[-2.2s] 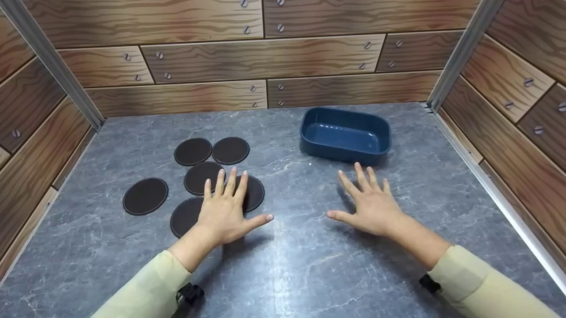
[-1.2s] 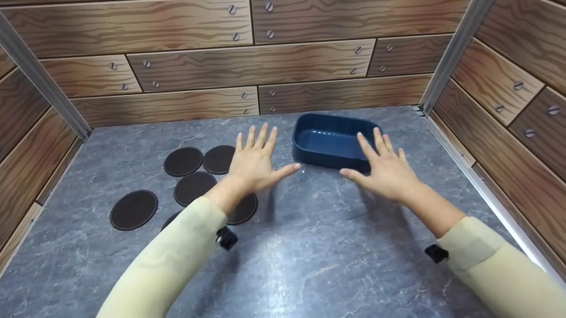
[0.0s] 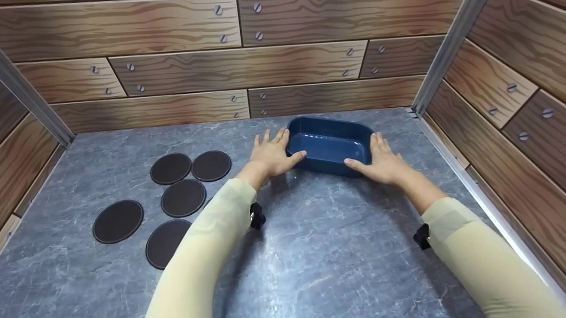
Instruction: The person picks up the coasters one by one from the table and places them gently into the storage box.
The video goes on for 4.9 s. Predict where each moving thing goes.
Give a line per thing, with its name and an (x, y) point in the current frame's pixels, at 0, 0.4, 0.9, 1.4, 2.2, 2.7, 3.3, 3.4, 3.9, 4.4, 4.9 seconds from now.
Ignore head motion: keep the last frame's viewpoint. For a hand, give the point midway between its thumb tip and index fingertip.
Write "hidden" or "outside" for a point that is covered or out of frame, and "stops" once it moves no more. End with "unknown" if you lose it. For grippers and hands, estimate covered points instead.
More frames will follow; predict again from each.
blue storage box: (331, 147) (327, 149) (319, 158) (311, 169) (306, 189) (305, 199) stops
left hand: (304, 145) (301, 150) (292, 162) (284, 176) (276, 199) (274, 212) unknown
right hand: (367, 150) (366, 151) (361, 159) (355, 170) unknown

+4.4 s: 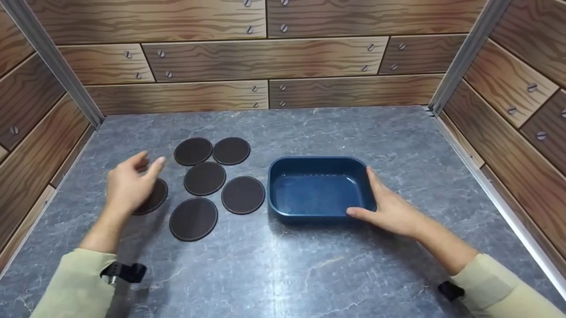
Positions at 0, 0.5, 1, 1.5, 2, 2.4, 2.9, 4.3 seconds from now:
dark round coaster: (148, 196) (148, 196) (148, 196) (145, 194) (144, 194) (144, 193) (153, 186) (302, 179)
left hand: (169, 159) (150, 175) (155, 189) (158, 193) (156, 191) (158, 190) (164, 177) (308, 174)

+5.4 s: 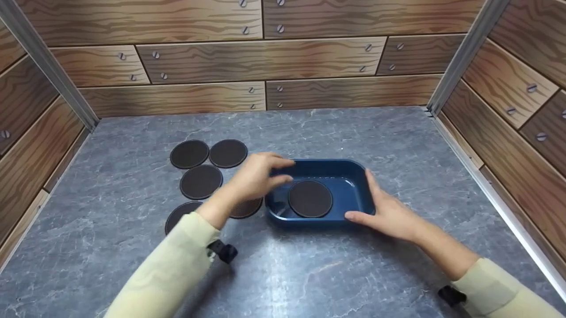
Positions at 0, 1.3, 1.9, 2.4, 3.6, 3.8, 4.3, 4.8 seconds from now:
dark round coaster: (201, 182) (201, 182) (201, 182) (201, 182) (197, 179) (195, 180) (192, 182) (203, 165)
left hand: (300, 174) (199, 172) (204, 178) (208, 183) (206, 179) (204, 181) (200, 178) (209, 162)

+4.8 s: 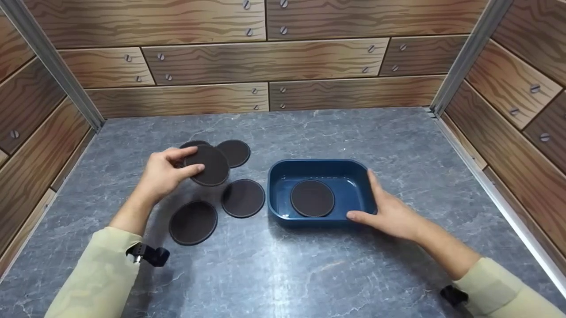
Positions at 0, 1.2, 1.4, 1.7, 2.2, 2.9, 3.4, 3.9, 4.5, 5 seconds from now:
dark round coaster: (207, 165) (303, 182) (311, 186) (312, 189) (313, 191) stops
left hand: (212, 162) (310, 176) (319, 181) (321, 184) (318, 188) (239, 134) (202, 139) (201, 150) (202, 154) (203, 156)

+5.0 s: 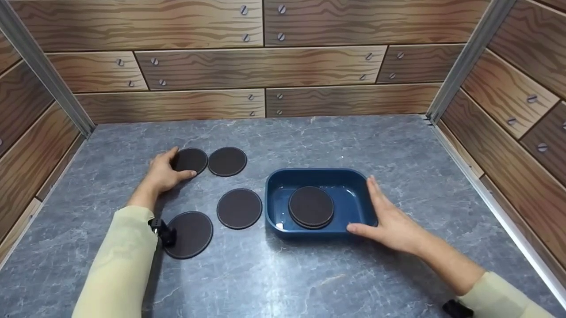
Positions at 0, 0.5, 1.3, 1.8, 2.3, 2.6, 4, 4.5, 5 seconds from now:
dark round coaster: (189, 163) (188, 164) (180, 165) (186, 156) (219, 152) (242, 157) (307, 195) (312, 199) (311, 204)
left hand: (197, 163) (194, 164) (189, 163) (196, 154) (226, 151) (248, 155) (317, 193) (318, 197) (311, 186)

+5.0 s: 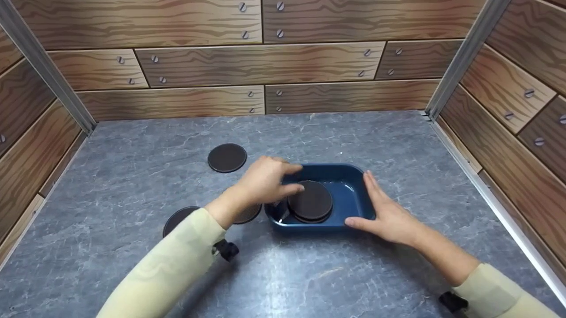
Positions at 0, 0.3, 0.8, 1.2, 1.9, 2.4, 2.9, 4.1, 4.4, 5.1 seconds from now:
dark round coaster: (227, 158) (227, 158) (227, 158) (227, 158) (226, 157) (227, 157) (229, 156) (227, 154) (234, 150) (263, 156)
left hand: (310, 181) (277, 152) (235, 141) (231, 150) (233, 157) (233, 160) (235, 160) (235, 153) (242, 150) (270, 155)

